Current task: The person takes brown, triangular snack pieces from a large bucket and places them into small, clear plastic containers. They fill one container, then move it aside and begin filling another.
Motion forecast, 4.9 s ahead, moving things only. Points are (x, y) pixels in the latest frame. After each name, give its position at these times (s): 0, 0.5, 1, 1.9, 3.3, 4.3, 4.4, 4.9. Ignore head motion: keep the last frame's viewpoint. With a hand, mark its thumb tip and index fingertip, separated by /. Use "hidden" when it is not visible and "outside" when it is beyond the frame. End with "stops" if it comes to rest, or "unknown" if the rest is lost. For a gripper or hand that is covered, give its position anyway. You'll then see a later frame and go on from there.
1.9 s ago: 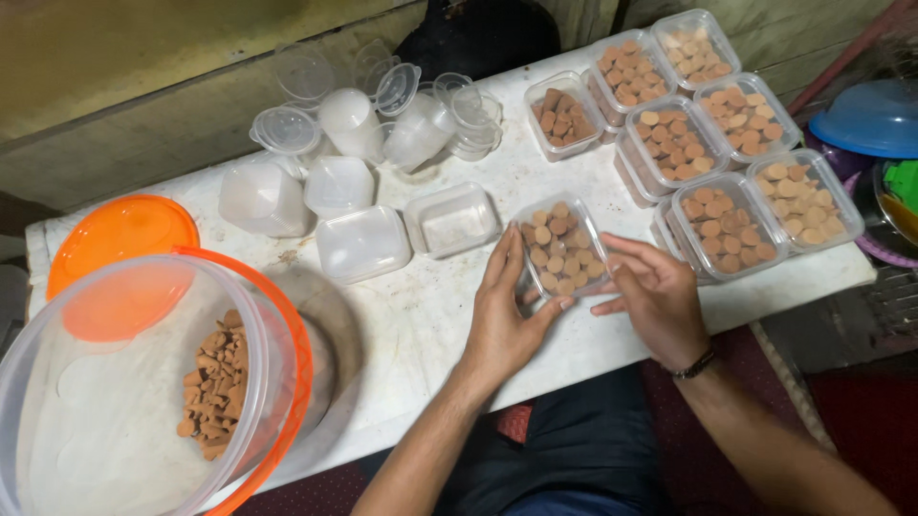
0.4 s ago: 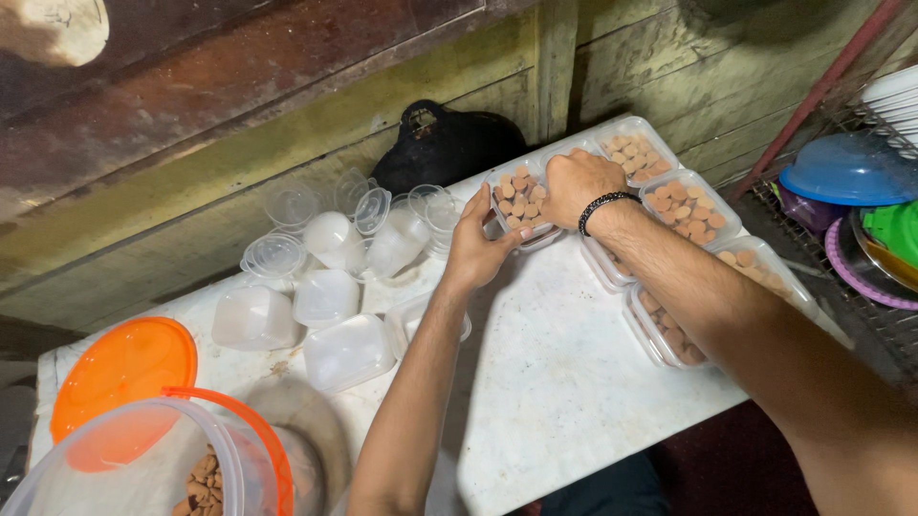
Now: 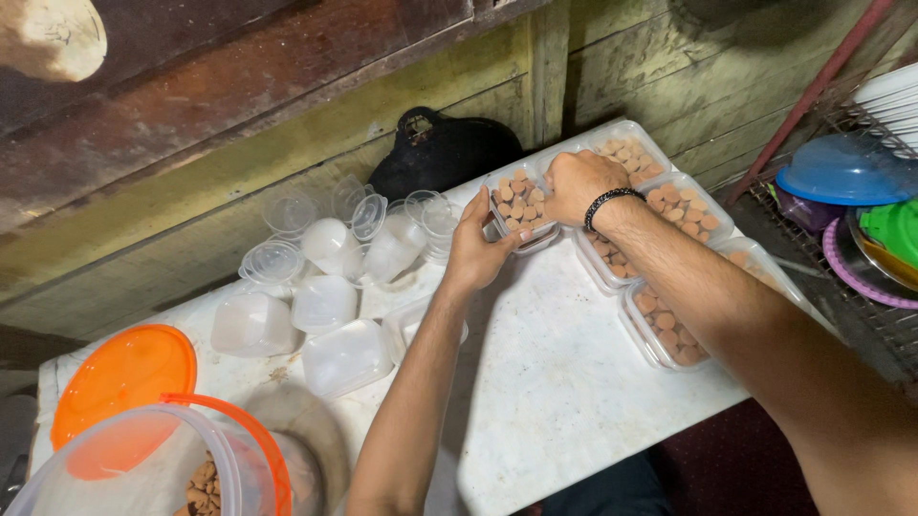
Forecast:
left hand: (529, 232)/(484, 189) (530, 230)/(484, 182) (494, 254)/(443, 207) (413, 380)/(366, 314) (413, 382)/(356, 309) stops
right hand: (548, 197)/(555, 193) (563, 195)/(555, 194) (550, 210)/(542, 202) (427, 360)/(406, 317) (414, 316)/(412, 313) (438, 366)/(447, 363) stops

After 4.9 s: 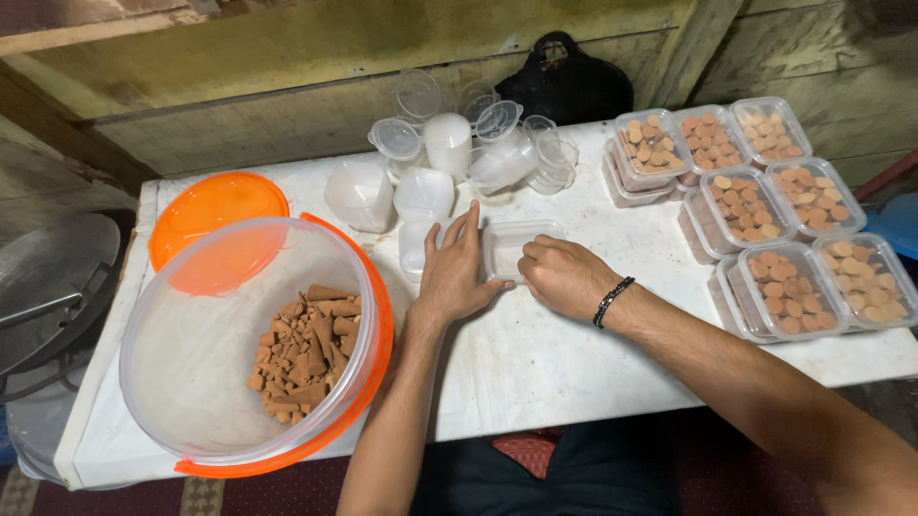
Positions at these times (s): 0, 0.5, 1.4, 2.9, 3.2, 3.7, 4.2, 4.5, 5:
clear rectangular plastic container: (522, 248) (533, 245) (547, 340) (535, 364) stops
large clear bucket with orange handle: (258, 344) (258, 344) (258, 344) (258, 344) (258, 344) (270, 342) (314, 373) (312, 379) (327, 376)
left hand: (511, 285)/(473, 203) (499, 282)/(473, 202) (506, 321)/(490, 293) (450, 472)/(447, 403) (116, 313)/(85, 277) (143, 279)/(175, 291) (159, 313)/(188, 331) (168, 317)/(193, 339) (183, 318)/(213, 317)
right hand: (529, 277)/(534, 277) (546, 282)/(555, 282) (555, 249)/(566, 229) (549, 296)/(548, 282) (379, 288)/(380, 269) (304, 264)/(317, 205) (381, 332)/(389, 260) (351, 364)/(348, 320) (301, 357)/(303, 349)

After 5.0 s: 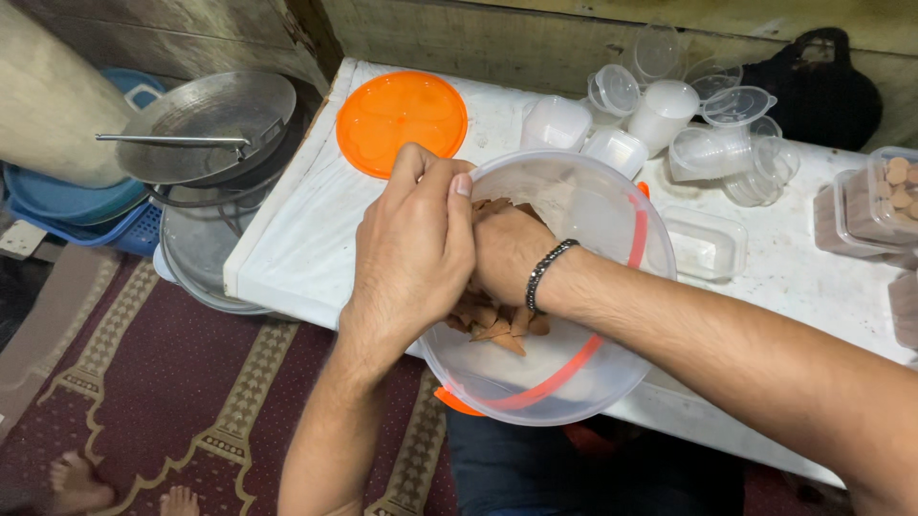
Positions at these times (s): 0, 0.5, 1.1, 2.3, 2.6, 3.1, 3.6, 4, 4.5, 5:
large clear bucket with orange handle: (542, 287) (544, 285) (502, 249) (499, 224) (499, 224) (499, 224) (499, 224) (499, 224) (501, 232) (527, 263)
brown triangular snack piece: hidden hidden hidden hidden hidden hidden (678, 335) (707, 326) hidden hidden
left hand: (462, 179)/(466, 191) (462, 180)/(466, 191) (425, 140)/(440, 152) (648, 405)/(691, 306) (643, 388)/(665, 299) (641, 391)/(660, 298) (639, 407)/(665, 303) (625, 365)/(620, 348) (560, 316)/(564, 306) (578, 383)/(593, 354)
right hand: (470, 263)/(472, 257) (460, 270)/(462, 268) (509, 267)/(489, 265) (691, 364)/(673, 369) (663, 350)/(662, 361) (655, 341)/(662, 344) (669, 345)/(674, 345) (648, 271)/(651, 232) (603, 270)/(617, 204) (648, 329)/(701, 225)

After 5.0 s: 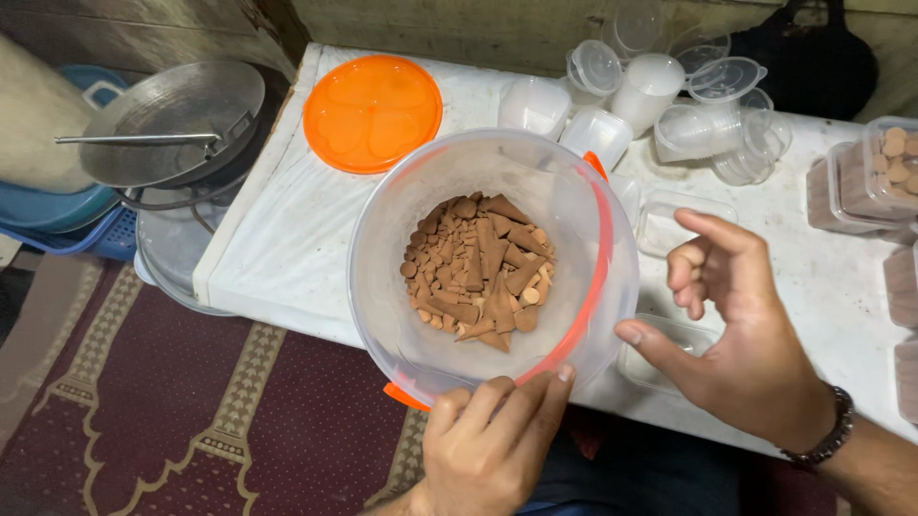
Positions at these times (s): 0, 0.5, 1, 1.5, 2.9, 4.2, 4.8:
large clear bucket with orange handle: (493, 269) (497, 281) (504, 284) (506, 284) (508, 282) (520, 281) (497, 270)
left hand: (548, 402)/(565, 368) (557, 423)/(576, 389) (564, 425)/(580, 390) (563, 426)/(580, 389) (571, 415)/(581, 383) (584, 405)/(587, 383) (565, 398)/(569, 364)
right hand: (626, 333)/(681, 221) (543, 295)/(545, 286) (507, 268)/(499, 266) (447, 256)/(450, 259) (477, 262)/(484, 258) (433, 267)/(420, 267) (449, 254)/(451, 258)

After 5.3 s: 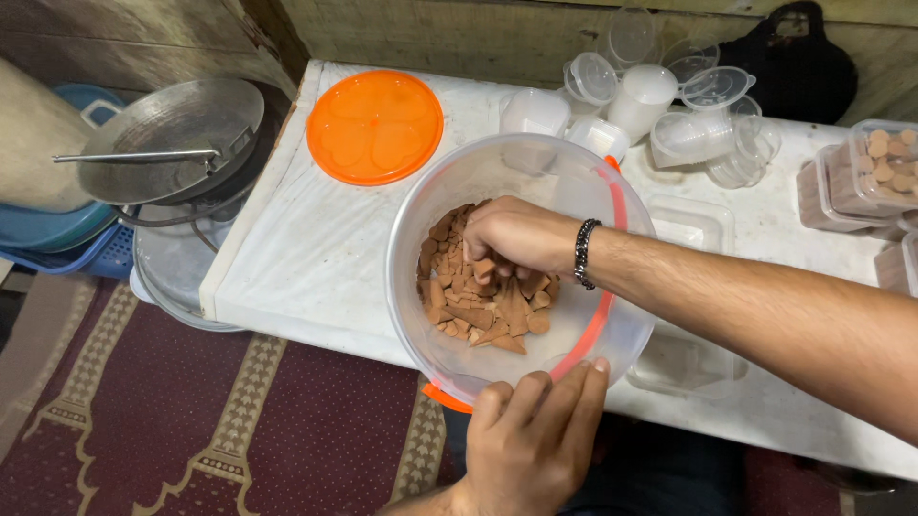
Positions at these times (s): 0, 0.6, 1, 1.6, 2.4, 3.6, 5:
large clear bucket with orange handle: (519, 272) (530, 272) (533, 272) (511, 264) (471, 227) (465, 232) (465, 232)
handful of brown triangular snack pieces: (485, 267) (454, 263) hidden hidden (557, 226) (692, 344) (692, 334)
left hand: (592, 391)/(597, 363) (599, 386)/(599, 371) (597, 388)/(598, 374) (574, 398)/(584, 352) (543, 323)/(551, 284) (688, 378)/(672, 296) (691, 389)/(673, 301)
right hand: (479, 254)/(480, 253) (452, 277)/(452, 276) (452, 280)/(455, 280) (470, 263)/(478, 252) (564, 236)/(568, 225) (697, 346)/(691, 347) (686, 352)/(681, 344)

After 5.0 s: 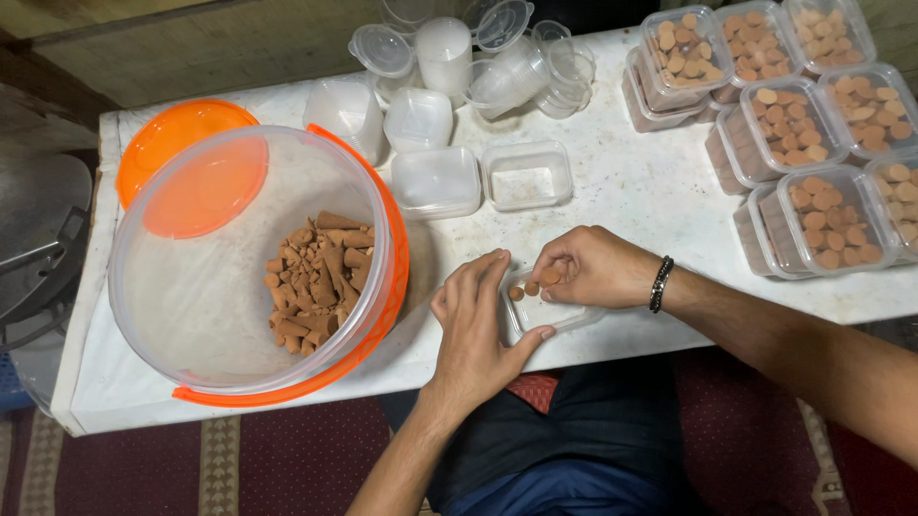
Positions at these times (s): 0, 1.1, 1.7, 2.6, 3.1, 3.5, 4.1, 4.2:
handful of brown triangular snack pieces: (549, 277) (542, 303) (550, 280) (535, 285) (577, 277) (570, 297) (535, 271) (539, 271)
left hand: (552, 333)/(510, 256) (539, 309)/(538, 296) (552, 350)/(529, 254) (560, 351)/(529, 255) (547, 306)/(534, 255) (557, 302)/(560, 284) (525, 283)/(517, 270) (529, 283)/(521, 270)
right hand: (548, 296)/(544, 289) (554, 312)/(550, 302) (568, 286)/(568, 282) (555, 286)/(541, 284) (547, 236)/(534, 239) (537, 227)/(513, 254) (551, 286)/(540, 249) (550, 281)/(540, 262)

